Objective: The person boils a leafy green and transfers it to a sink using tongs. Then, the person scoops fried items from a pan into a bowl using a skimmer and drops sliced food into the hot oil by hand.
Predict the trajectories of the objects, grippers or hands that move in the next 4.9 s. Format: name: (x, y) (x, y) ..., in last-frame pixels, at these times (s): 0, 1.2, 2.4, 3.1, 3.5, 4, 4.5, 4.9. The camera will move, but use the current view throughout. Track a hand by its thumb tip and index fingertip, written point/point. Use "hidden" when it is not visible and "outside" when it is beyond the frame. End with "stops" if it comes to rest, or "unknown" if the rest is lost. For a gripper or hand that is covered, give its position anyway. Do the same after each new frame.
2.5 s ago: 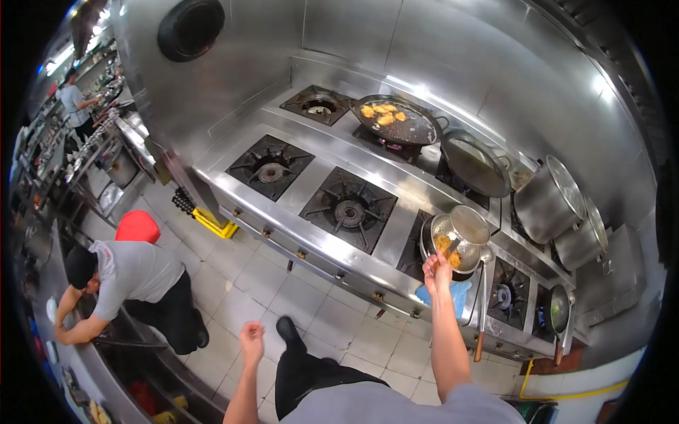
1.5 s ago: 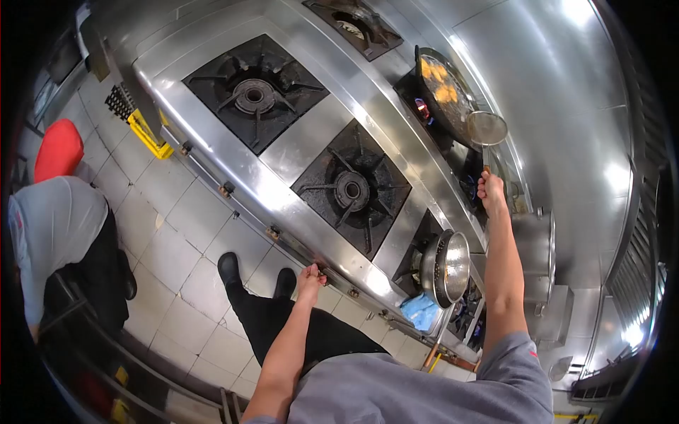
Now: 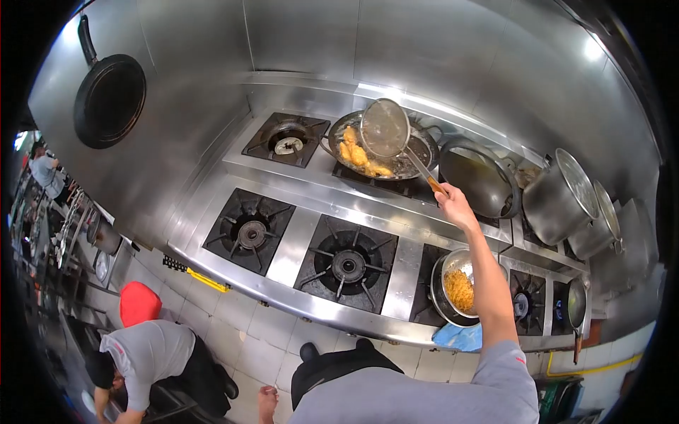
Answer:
mesh skimmer with wooden handle: (395, 139) (381, 136) (410, 95) (427, 161) (484, 286) (470, 294) (472, 290) (446, 160)
left hand: (273, 387)/(271, 386) (282, 416)/(282, 411) (262, 390)/(265, 389) (241, 358)/(243, 358) (249, 348)/(251, 349) (254, 337)/(256, 337) (252, 357)/(254, 357) (260, 362)/(261, 362)
right hand: (437, 191)/(436, 190) (399, 167)/(400, 157) (443, 147)/(439, 137) (450, 232)/(447, 229) (462, 362)/(477, 346) (455, 366)/(468, 347) (464, 362)/(476, 340) (454, 238)/(457, 225)

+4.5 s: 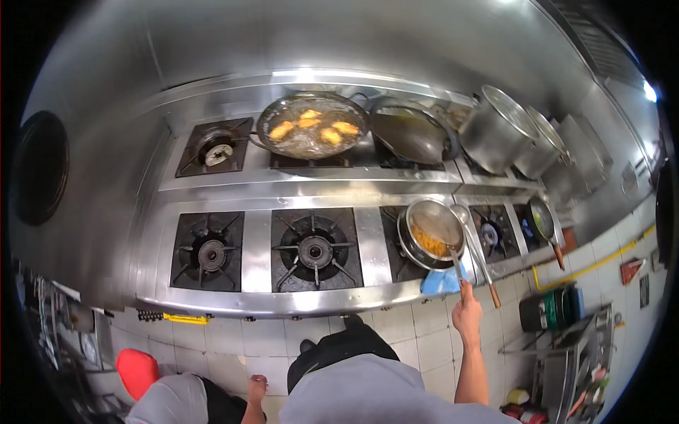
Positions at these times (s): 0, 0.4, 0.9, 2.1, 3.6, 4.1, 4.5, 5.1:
mesh skimmer with wooden handle: (442, 233) (378, 123) (322, 102) (303, 117) (417, 160) (439, 244) (437, 235) (437, 235)
left hand: (263, 375)/(264, 375) (272, 378)/(274, 377) (292, 407)/(293, 406) (290, 406)/(289, 405) (272, 395)/(273, 394) (270, 362)/(271, 361) (317, 377)/(318, 377) (413, 358)/(408, 357)
right hand: (462, 300)/(464, 277) (412, 190)/(410, 178) (338, 139)/(337, 131) (335, 156)/(333, 149) (435, 228)/(432, 220) (473, 291)/(461, 286) (483, 350)/(474, 344) (506, 396)/(505, 393)

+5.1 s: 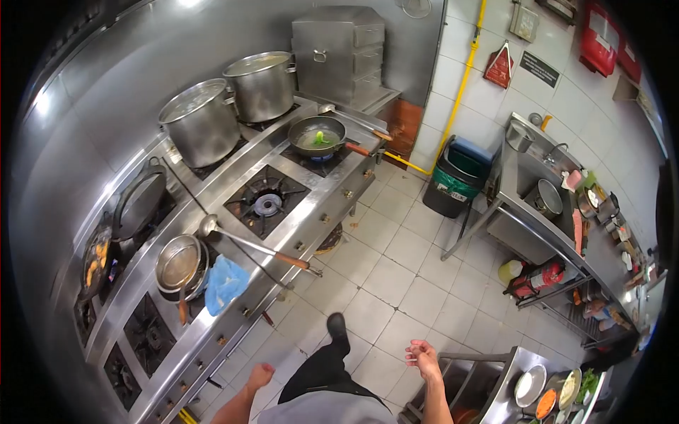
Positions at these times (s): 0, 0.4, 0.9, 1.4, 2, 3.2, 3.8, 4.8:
long metal tongs: (502, 61) (502, 61) (502, 61) (500, 58) (507, 55) (418, 78) (327, 97) (345, 77)
left hand: (273, 367)/(272, 368) (353, 270)/(353, 271) (371, 210)/(369, 212) (385, 183)/(382, 186) (416, 124)/(414, 127) (405, 102)/(401, 96) (360, 175)/(356, 175) (335, 115)/(330, 115)
right hand: (413, 345)/(411, 341) (439, 281)/(442, 278) (460, 201)/(460, 202) (505, 72)/(511, 71) (511, 62)/(511, 65) (417, 80)/(406, 76) (319, 89)/(320, 93) (337, 70)/(340, 76)

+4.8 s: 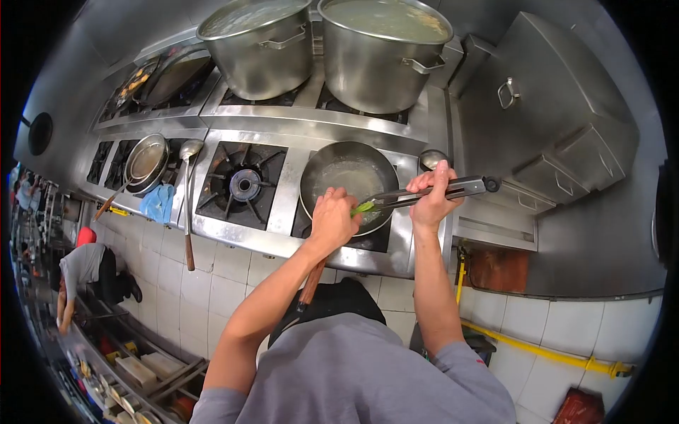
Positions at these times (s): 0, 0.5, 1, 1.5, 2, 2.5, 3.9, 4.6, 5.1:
long metal tongs: (433, 193) (439, 190) (424, 187) (421, 165) (432, 234) (337, 176) hidden hidden hidden
leafy green vegetable: (363, 208) (361, 204) (360, 203) (332, 202) (332, 202) (332, 202) outside outside outside
left hand: (356, 214)/(353, 205) (354, 210)/(352, 205) (344, 205)/(334, 195) (247, 286)/(245, 284) (255, 316)/(253, 312) (230, 341)/(227, 334) (321, 257)/(324, 257) (304, 356)/(304, 352) (294, 382)/(296, 375)
right hand: (444, 161)/(433, 177) (453, 158)/(441, 175) (434, 154)/(424, 172) (436, 143)/(424, 146) (479, 210)/(470, 204) (345, 150)/(347, 157) unknown

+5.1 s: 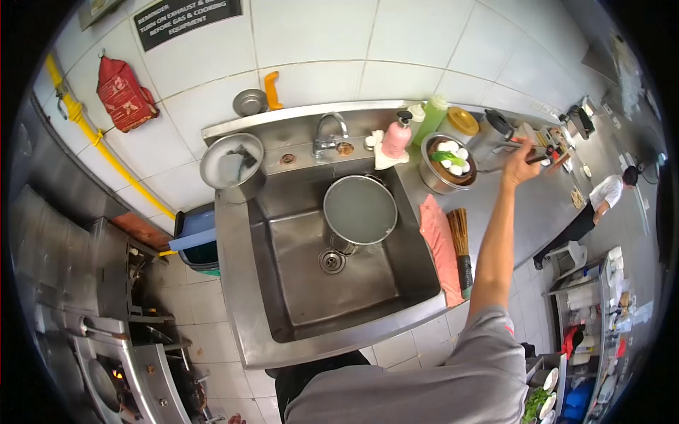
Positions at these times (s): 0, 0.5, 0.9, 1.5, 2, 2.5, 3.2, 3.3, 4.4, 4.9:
long metal tongs: (509, 161) (241, 141) (121, 187) (85, 115) (137, 58) hidden hidden hidden hidden hidden
left hand: (234, 419)/(235, 415) (252, 410)/(248, 410) outside outside outside outside outside outside unknown
right hand: (528, 137)/(523, 137) (246, 81)/(247, 88) (103, 160)/(105, 154) (70, 86)/(78, 78) (130, 34)/(138, 27) (78, 209)/(75, 202) outside outside outside outside

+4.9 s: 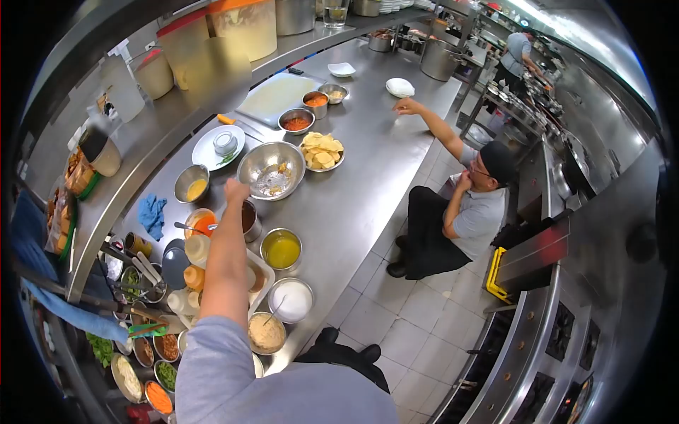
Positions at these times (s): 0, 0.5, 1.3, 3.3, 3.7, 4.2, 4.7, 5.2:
mesh skimmer with wooden handle: hidden hidden hidden hidden outside outside outside (562, 413)
perforated steel colander bowl: (271, 171) (241, 134) (262, 147) hidden (526, 342) (522, 345) (535, 356) (520, 359)
left hand: (247, 184)/(241, 183) (232, 152)/(229, 142) (249, 170)/(250, 163) unknown
right hand: (387, 419)/(385, 419) (432, 371)/(431, 369) (411, 400)/(410, 398) unknown

